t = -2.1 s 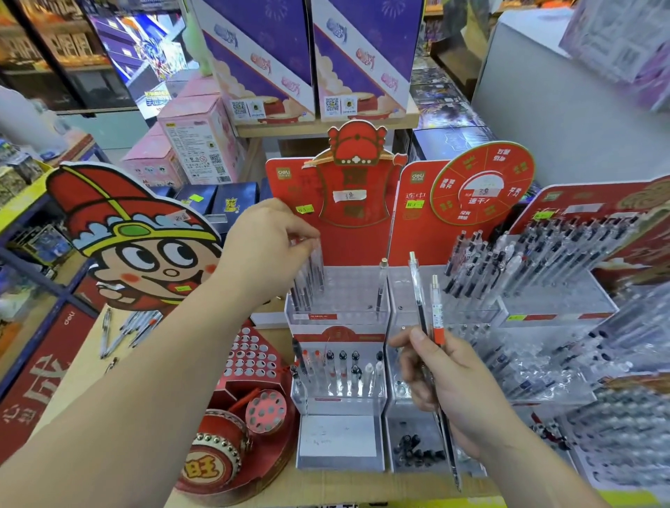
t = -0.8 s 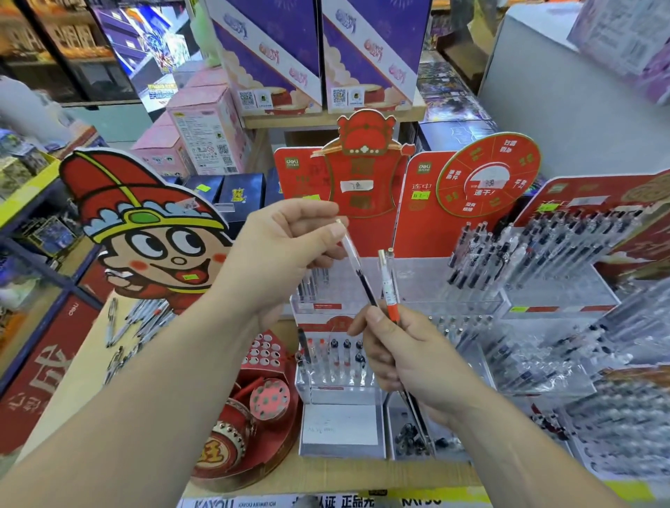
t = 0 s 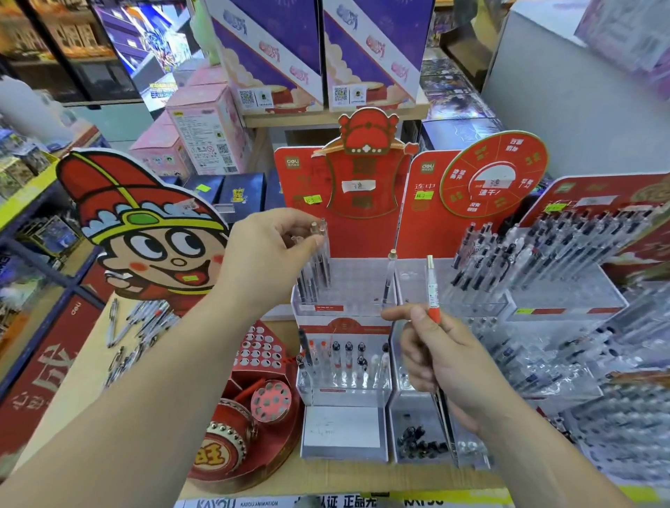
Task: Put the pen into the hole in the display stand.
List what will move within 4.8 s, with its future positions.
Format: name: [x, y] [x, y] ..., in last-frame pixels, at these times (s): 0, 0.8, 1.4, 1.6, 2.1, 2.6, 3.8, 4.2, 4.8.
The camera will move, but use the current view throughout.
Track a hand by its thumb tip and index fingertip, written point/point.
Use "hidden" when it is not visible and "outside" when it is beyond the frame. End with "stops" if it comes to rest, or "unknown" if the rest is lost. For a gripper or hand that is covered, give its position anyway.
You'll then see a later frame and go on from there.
clear gel pen with orange label: [433, 302] [419, 299] [373, 299] [367, 300] [313, 258] [317, 271] hidden hidden hidden
clear gel pen: [447, 429] [441, 423] [449, 425] [452, 426] [459, 428] [455, 428] [411, 332] [409, 328] [407, 280]
clear gel pen: hidden hidden hidden hidden hidden hidden [394, 337] [363, 302] [290, 231]
left hand: [319, 233]/[325, 224] [345, 241]/[329, 227] [367, 272]/[354, 261] [361, 274]/[354, 280] [304, 228]/[310, 218] [319, 262]/[317, 243] [391, 358]/[402, 367] [356, 326]/[370, 330] [283, 247]/[307, 251]
right hand: [412, 311]/[383, 317] [395, 310]/[375, 330] [395, 324]/[400, 355] [379, 328]/[373, 339] [422, 300]/[395, 307] [426, 295]/[399, 308] [416, 298]/[409, 270] [423, 297]/[416, 282] [427, 241]/[426, 227]

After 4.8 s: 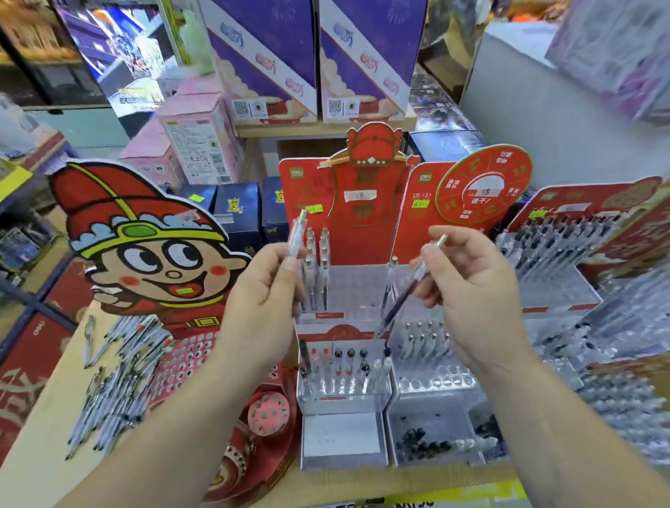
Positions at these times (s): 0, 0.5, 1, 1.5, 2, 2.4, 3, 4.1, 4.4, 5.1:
clear gel pen: [411, 285] [358, 250] [354, 245] [354, 247] [345, 247] [334, 258] [334, 257] [334, 251] stops
clear gel pen: [296, 241] [285, 243] [283, 248] [284, 248] [284, 249] [285, 248] [286, 247] [323, 243] [365, 226] [338, 262]
left hand: [290, 257]/[314, 260] [279, 259]/[294, 257] [279, 264]/[297, 265] [279, 263]/[299, 261] [279, 264]/[300, 263] [278, 264]/[297, 263] [280, 264]/[299, 264] [321, 252]/[333, 239] [296, 250]/[292, 226] [305, 262]/[303, 234]
right hand: [429, 247]/[428, 234] [371, 232]/[367, 220] [357, 232]/[354, 232] [363, 229]/[359, 226] [347, 232]/[352, 219] [329, 236]/[333, 225] [329, 234]/[335, 226] [327, 224]/[325, 227] [385, 197]/[385, 199] [336, 246]/[341, 246]

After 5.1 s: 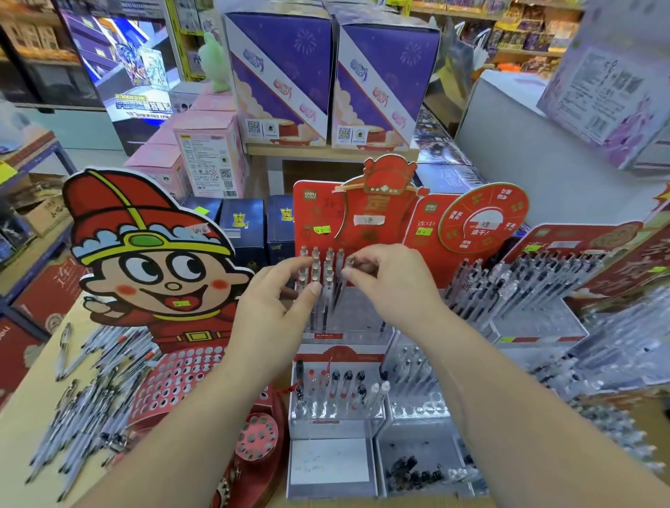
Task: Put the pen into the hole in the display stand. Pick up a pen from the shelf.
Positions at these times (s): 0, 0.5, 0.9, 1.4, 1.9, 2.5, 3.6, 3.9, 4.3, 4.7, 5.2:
bunch of grey-grip pens: [63, 440] [63, 440] [63, 440] [63, 440] [63, 440] [59, 423] [72, 424] [87, 425] [81, 442] [67, 457] [81, 450]
left hand: [312, 281]/[312, 253] [313, 282]/[312, 254] [294, 297]/[283, 262] [152, 361]/[147, 350] [9, 376]/[14, 349] [29, 418]/[50, 387] [36, 447]/[62, 397] [71, 433]/[90, 389] [47, 459]/[77, 417] [24, 459]/[61, 420] [48, 445]/[95, 412]
right hand: [342, 267]/[346, 267] [336, 269]/[345, 276] [355, 261]/[360, 249] [172, 374]/[181, 364] [24, 390]/[34, 376] [69, 401]/[122, 378] [67, 429]/[109, 401] [85, 418]/[128, 394] [55, 455]/[102, 427] [57, 469]/[115, 440] [51, 463]/[97, 451]

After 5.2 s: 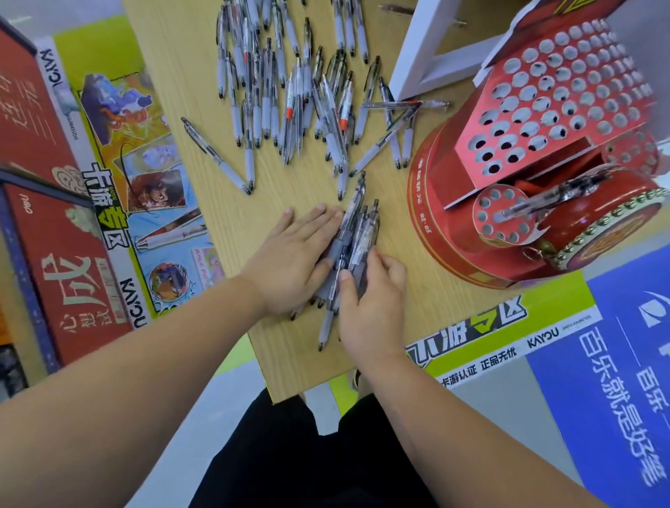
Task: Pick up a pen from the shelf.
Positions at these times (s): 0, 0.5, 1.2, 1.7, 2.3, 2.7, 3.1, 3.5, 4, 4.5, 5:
bunch of grey-grip pens: [349, 251] [346, 255] [335, 263] [326, 266] [333, 252] [336, 251] [342, 246] [329, 237] [334, 229] [338, 209] [363, 217]
left hand: [331, 255]/[339, 211] [352, 322]/[325, 236] [331, 291]/[327, 231] [309, 277]/[298, 245] [338, 307]/[306, 213] [338, 279]/[314, 215] [343, 255]/[321, 208] [321, 244]/[293, 198] [331, 233]/[315, 190] [349, 273]/[307, 208] [323, 158]/[296, 127]
right hand: [346, 269]/[370, 246] [369, 270]/[364, 234] [342, 289]/[321, 210] [327, 289]/[336, 232] [349, 251]/[348, 212] [340, 266]/[346, 209] [337, 282]/[343, 224] [340, 261]/[348, 202] [335, 250]/[347, 198] [342, 228]/[353, 207] [360, 235]/[358, 218]

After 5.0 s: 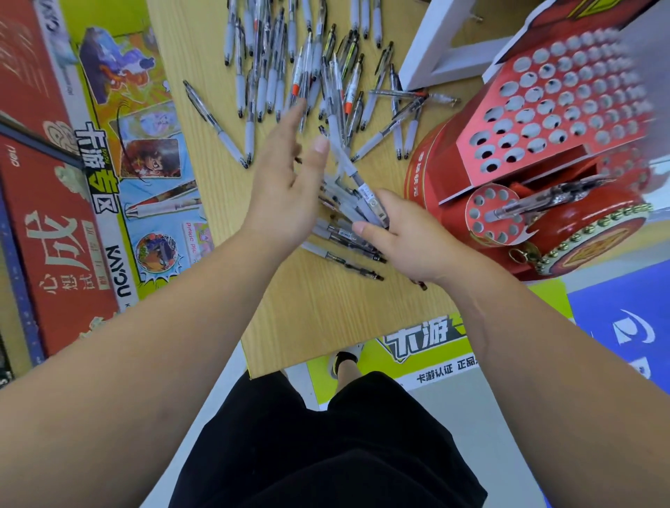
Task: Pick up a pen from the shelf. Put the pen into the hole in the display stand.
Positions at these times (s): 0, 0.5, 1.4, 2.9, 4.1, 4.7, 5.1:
bunch of grey-grip pens: [358, 204] [440, 257] [610, 294] outside outside outside outside
grey-grip click pen: hidden hidden [624, 211] [527, 172] [533, 189] outside hidden
left hand: [324, 138]/[300, 104] [428, 204]/[397, 199] [579, 206]/[612, 216] [520, 144]/[513, 130] [526, 179]/[539, 145] outside [645, 48]/[661, 44]
right hand: [353, 221]/[353, 205] [421, 274]/[427, 262] [590, 302]/[579, 300] [659, 204]/[657, 219] outside outside outside

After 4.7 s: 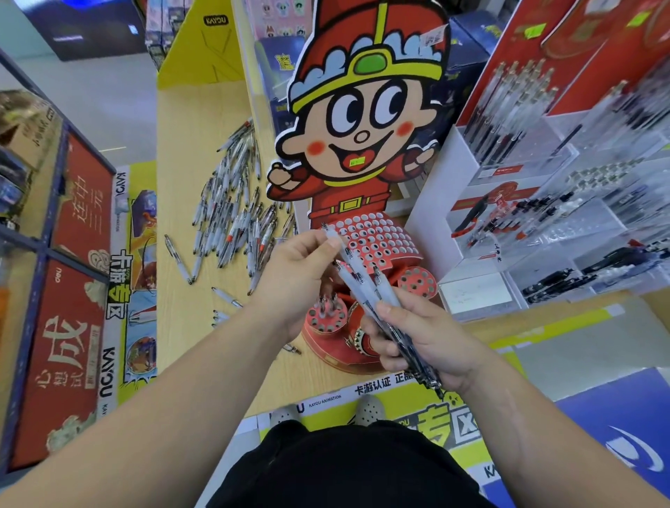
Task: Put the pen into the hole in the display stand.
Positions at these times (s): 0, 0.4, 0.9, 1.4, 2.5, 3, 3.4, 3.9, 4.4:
bunch of grey-grip pens: [385, 312] [425, 310] [391, 274] [397, 281] [405, 288] [387, 292] [418, 291] [411, 271] [383, 258]
grey-grip click pen: [345, 255] [328, 241] [349, 287] [293, 253] [310, 299] hidden hidden hidden hidden
grey-grip click pen: hidden hidden hidden hidden hidden [354, 250] [351, 246] [359, 285] [330, 312]
left hand: [333, 241]/[345, 252] [298, 239]/[295, 239] [329, 317]/[354, 268] [289, 261]/[297, 261] [314, 308]/[307, 301] [356, 245]/[356, 262] [326, 226]/[328, 235] [332, 328]/[352, 285] [344, 275]/[347, 290]
right hand: [373, 308]/[359, 305] [409, 293]/[388, 287] [378, 255]/[369, 255] [384, 266]/[377, 266] [392, 273]/[387, 275] [367, 276]/[355, 269] [395, 285]/[388, 272] [389, 258]/[387, 249] [358, 257]/[361, 245]

